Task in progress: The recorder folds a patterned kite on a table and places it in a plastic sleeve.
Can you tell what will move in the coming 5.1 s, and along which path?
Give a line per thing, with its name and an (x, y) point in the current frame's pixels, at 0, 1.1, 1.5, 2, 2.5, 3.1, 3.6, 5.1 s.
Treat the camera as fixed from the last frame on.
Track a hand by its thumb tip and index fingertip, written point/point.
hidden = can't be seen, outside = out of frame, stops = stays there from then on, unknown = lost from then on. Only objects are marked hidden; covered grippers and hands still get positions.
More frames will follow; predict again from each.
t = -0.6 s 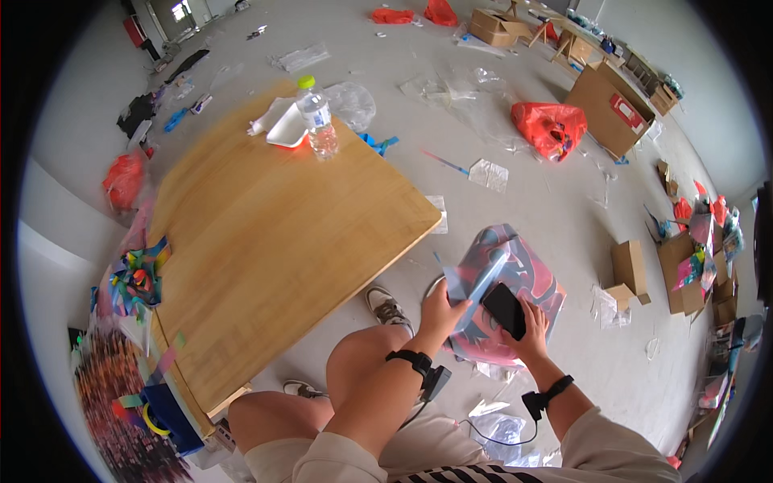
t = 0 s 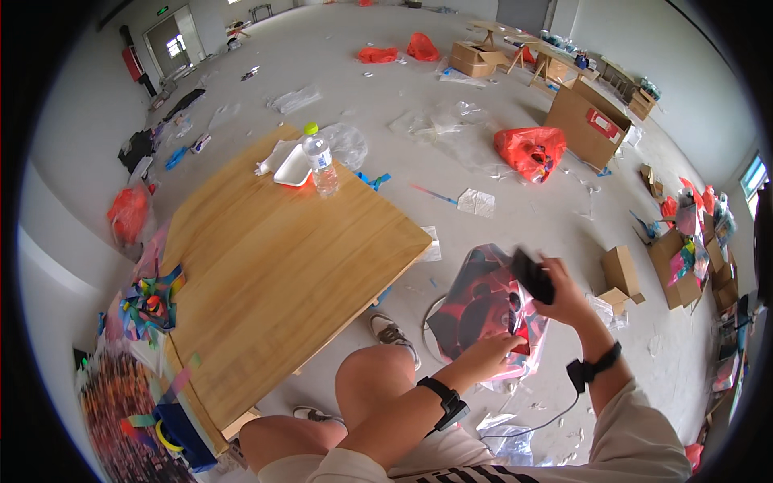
pink cartoon-patterned kite: (481, 312) (465, 328) (461, 325) (474, 324) (495, 355) (402, 422) outside (262, 381)
black smartphone: (533, 277) (483, 319) (479, 303) (495, 302) stops
left hand: (509, 358)/(526, 339) (495, 354)/(494, 331) (495, 358)/(494, 342) (499, 364)/(498, 359) (515, 437)/(515, 428) (288, 464)/(265, 423) unknown
right hand: (537, 307)/(540, 257) (471, 311)/(472, 303) (470, 285)/(470, 281) (483, 264)/(480, 254) (508, 306)/(476, 278) (490, 326)/(465, 331) (394, 457)/(354, 435) (355, 330)/(348, 340)

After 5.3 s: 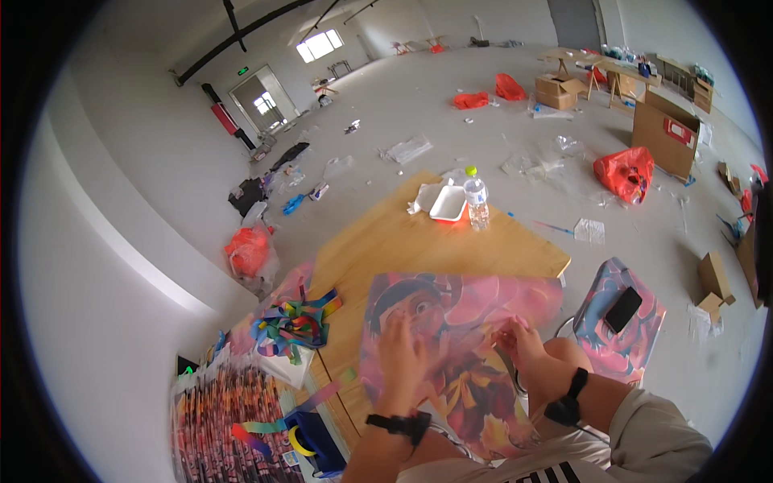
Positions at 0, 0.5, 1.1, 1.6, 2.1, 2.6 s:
pink cartoon-patterned kite: (457, 344) (444, 333) (440, 313) (436, 302) stops
left hand: (422, 338)/(407, 316) (448, 362)/(435, 340) (455, 334)/(435, 313) (448, 322)/(429, 303) (472, 425)/(476, 404) (434, 465)/(432, 455)
right hand: (512, 320)/(506, 323) (525, 313)/(520, 308) (545, 365)/(541, 361) (546, 363)/(543, 360) (589, 326)/(589, 317) (605, 312)/(641, 302)

